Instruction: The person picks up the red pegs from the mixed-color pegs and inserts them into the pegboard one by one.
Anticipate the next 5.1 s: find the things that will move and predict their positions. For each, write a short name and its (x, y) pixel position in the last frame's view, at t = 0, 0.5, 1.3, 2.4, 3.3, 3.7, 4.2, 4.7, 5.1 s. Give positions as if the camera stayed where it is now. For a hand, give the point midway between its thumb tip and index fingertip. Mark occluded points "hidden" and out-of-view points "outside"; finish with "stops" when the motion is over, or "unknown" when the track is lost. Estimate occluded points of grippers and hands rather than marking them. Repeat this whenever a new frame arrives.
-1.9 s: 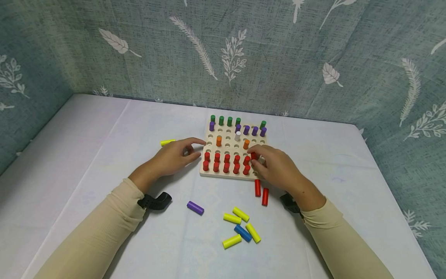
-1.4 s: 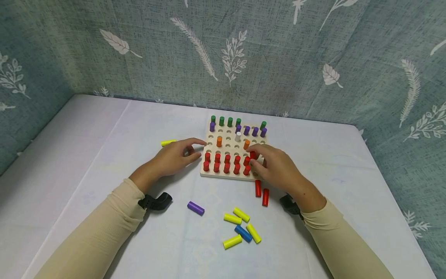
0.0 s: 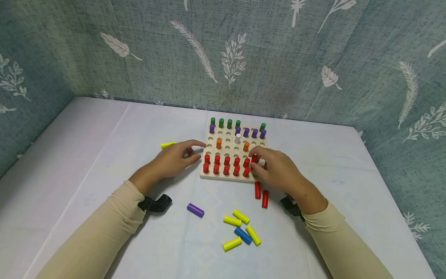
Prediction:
red peg: (266, 199) (266, 199) (266, 199) (265, 199) (265, 200) (265, 201) (265, 202) (267, 200) (273, 178)
right hand: (244, 162) (246, 162) (267, 170) (258, 197) (257, 200) (257, 202) (256, 203) (258, 198) (265, 176)

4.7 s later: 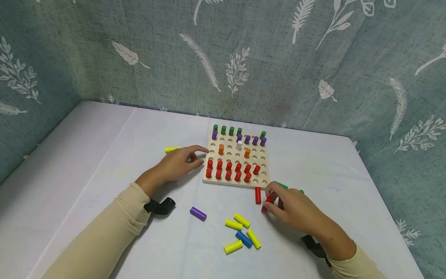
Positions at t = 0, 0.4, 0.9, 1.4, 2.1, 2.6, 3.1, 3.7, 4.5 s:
red peg: (268, 204) (274, 182) (271, 173) (267, 170) stops
red peg: (288, 198) (288, 198) (288, 198) (288, 198) (288, 198) (288, 198) (288, 199) (285, 198) (278, 191)
right hand: (259, 202) (266, 181) (264, 172) (260, 169) (268, 171) (279, 186) (278, 194) (274, 196) (268, 190)

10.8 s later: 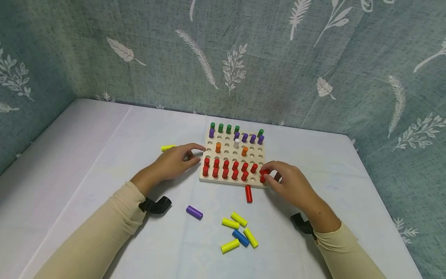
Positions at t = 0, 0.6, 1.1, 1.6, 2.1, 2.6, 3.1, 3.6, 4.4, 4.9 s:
right hand: (256, 174) (254, 178) (255, 178) (252, 178) (244, 188) (238, 195) stops

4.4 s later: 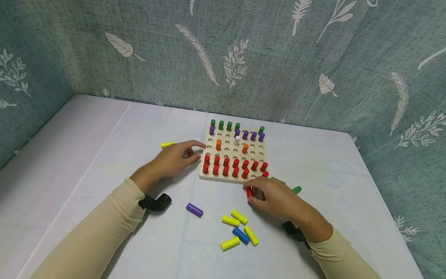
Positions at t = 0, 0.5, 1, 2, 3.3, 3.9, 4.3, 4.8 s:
red peg: (249, 193) (249, 193) (251, 195) (252, 192) (256, 182) (256, 176) stops
right hand: (239, 194) (239, 194) (240, 197) (241, 194) (247, 181) (250, 174) stops

